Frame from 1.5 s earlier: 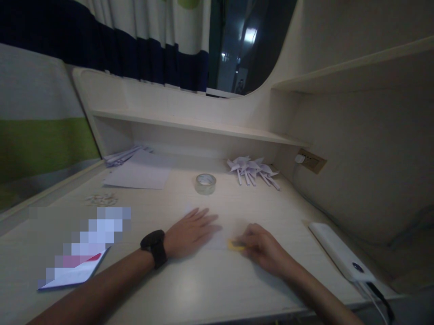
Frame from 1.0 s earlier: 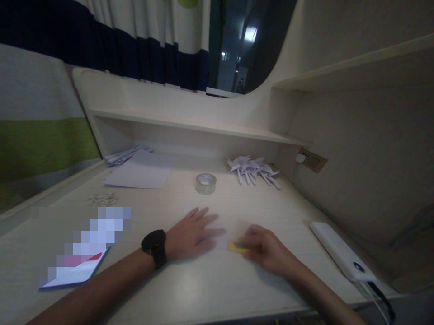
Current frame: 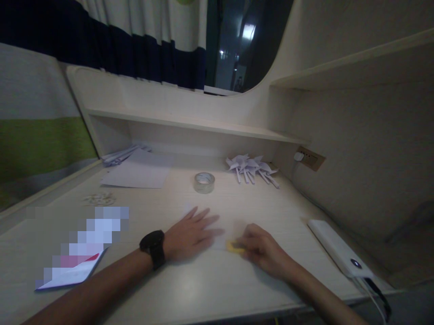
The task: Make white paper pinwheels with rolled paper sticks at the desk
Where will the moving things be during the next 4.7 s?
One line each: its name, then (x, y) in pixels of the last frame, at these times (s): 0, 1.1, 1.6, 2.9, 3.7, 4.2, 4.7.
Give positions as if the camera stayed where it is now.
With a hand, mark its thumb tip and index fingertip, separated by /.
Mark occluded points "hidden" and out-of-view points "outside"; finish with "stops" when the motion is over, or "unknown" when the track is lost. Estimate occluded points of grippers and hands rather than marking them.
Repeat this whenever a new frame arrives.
yellow utility knife: (235, 247) (234, 246) (234, 249) (273, 226) stops
white paper strip: (211, 242) (211, 241) (212, 241) (190, 232) (191, 249) (190, 246) (189, 246)
left hand: (212, 242)/(225, 232) (211, 235)/(223, 226) (211, 236)/(223, 226) (200, 204)/(199, 207) (208, 217)/(203, 221) (204, 214)/(201, 218) (205, 214)/(201, 219)
right hand: (243, 254)/(236, 249) (242, 253)/(234, 245) (244, 251)/(234, 246) (212, 220)/(211, 213) (219, 220)/(221, 220) (215, 219)/(220, 220) (221, 211)/(222, 213)

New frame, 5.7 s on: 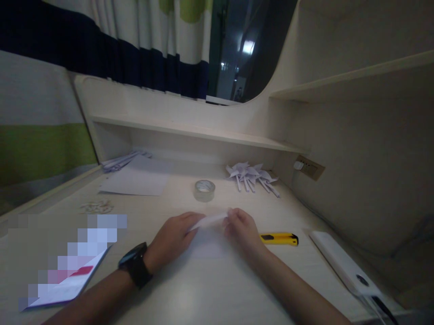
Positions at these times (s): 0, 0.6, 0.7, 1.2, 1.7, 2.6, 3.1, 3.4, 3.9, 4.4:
white paper strip: (209, 221) (206, 229) (206, 230) (228, 216) (216, 228) (215, 214) (208, 220) (197, 222) stops
white paper strip: (207, 244) (207, 244) (207, 244) (203, 248) (187, 259) stops
roll of clear tape: (204, 190) (204, 190) (204, 190) (204, 190) (204, 190) (204, 190) (204, 190) (204, 189) (204, 190) (194, 202)
left hand: (197, 227)/(207, 219) (204, 227)/(201, 235) (201, 225)/(201, 228) (197, 243)/(199, 236) (194, 218)/(196, 215) (205, 213)/(204, 205) (200, 211)/(200, 214) (195, 207)/(197, 202) (198, 196)/(201, 185) (194, 204)/(195, 211)
right hand: (230, 209)/(228, 220) (224, 217)/(226, 214) (227, 212)/(228, 218) (244, 203)/(243, 205) (232, 214)/(230, 216) (231, 206)/(230, 209) (227, 209)/(227, 212) (216, 197)/(204, 190) (221, 188)/(206, 194) (209, 189)/(201, 191)

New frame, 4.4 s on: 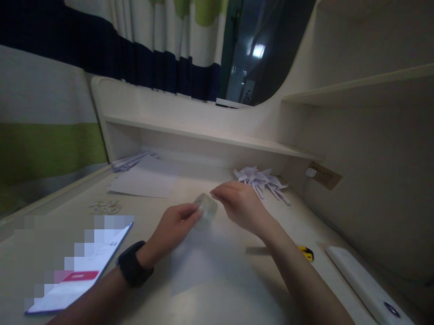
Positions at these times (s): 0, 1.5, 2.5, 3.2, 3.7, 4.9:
roll of clear tape: (205, 209) (198, 214) (203, 216) (207, 231) (207, 234) (211, 228)
left hand: (204, 211)/(205, 218) (204, 214)/(204, 223) (204, 213)/(207, 218) (210, 218)/(211, 232) (207, 215)/(202, 233) (209, 219)/(215, 221)
right hand: (220, 196)/(212, 197) (215, 209)/(212, 211) (217, 220)/(214, 213) (220, 230)/(224, 231) (229, 229)/(233, 231) (214, 217)/(219, 207)

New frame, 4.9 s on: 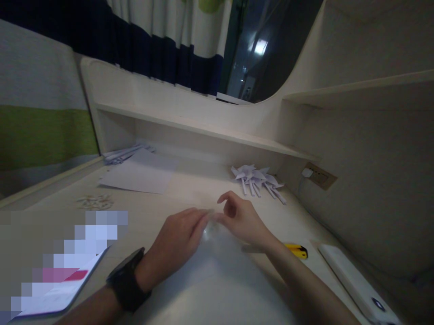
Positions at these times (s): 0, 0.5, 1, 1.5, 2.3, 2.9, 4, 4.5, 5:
roll of clear tape: (211, 227) (211, 227) (211, 224) (210, 221) (204, 249) (208, 262) (225, 265) stops
left hand: (208, 218)/(214, 219) (207, 218)/(210, 223) (206, 215)/(208, 225) (204, 211)/(204, 222) (221, 246)/(223, 230) (218, 221)/(220, 236) (234, 272)/(235, 242) (235, 274)/(236, 238) (237, 267)/(237, 234)
right hand: (213, 215)/(218, 205) (218, 213)/(217, 218) (220, 205)/(221, 211) (230, 194)/(231, 199) (223, 207)/(225, 210) (226, 210)/(222, 203) (223, 203)/(229, 197) (250, 188)/(241, 190) (253, 234)/(256, 223)

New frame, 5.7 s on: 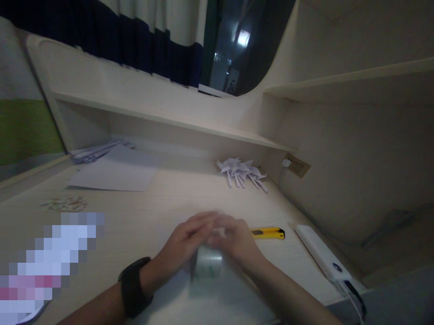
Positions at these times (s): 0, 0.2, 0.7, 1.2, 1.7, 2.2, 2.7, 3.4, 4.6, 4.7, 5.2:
roll of clear tape: (207, 263) (205, 267) (202, 243) (205, 235) (207, 244) (209, 245) (199, 249) (200, 223) (198, 232) (197, 235) (195, 228)
left hand: (212, 226)/(223, 219) (213, 222)/(223, 223) (214, 235)/(216, 212) (213, 238)/(212, 215) (211, 272)/(214, 217) (219, 265)/(219, 221) (207, 281)/(213, 203) (206, 246)/(202, 186) (208, 249)/(213, 211) (206, 227)/(211, 213) (207, 230)/(206, 210)
right hand: (203, 240)/(202, 231) (201, 237)/(198, 231) (208, 222)/(207, 223) (211, 210)/(213, 213) (225, 202)/(226, 205) (244, 186)/(244, 189) (250, 179)/(251, 179) (244, 165)/(244, 167) (232, 163)/(233, 163) (233, 159)/(234, 161) (241, 159)/(241, 162)

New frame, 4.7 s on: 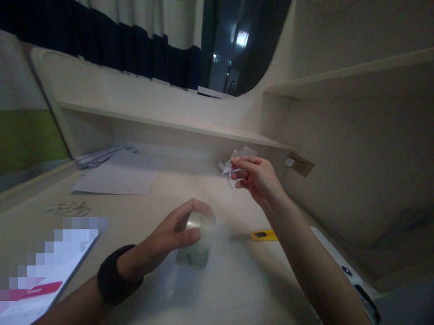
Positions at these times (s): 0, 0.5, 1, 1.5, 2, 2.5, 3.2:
roll of clear tape: (197, 239) (195, 232) (193, 234) (188, 240) (190, 216) (180, 188) (173, 185)
left hand: (205, 231)/(211, 216) (207, 234)/(206, 213) (204, 245)/(202, 213) (194, 252)/(198, 209) (197, 225)/(191, 186) (193, 182)/(182, 172) (191, 185)/(182, 177)
right hand: (233, 161)/(233, 162) (240, 160)/(241, 164) (244, 163)/(249, 166) (243, 168)/(246, 168) (241, 173)/(243, 171) (224, 168)/(225, 169) (208, 176)/(206, 178)

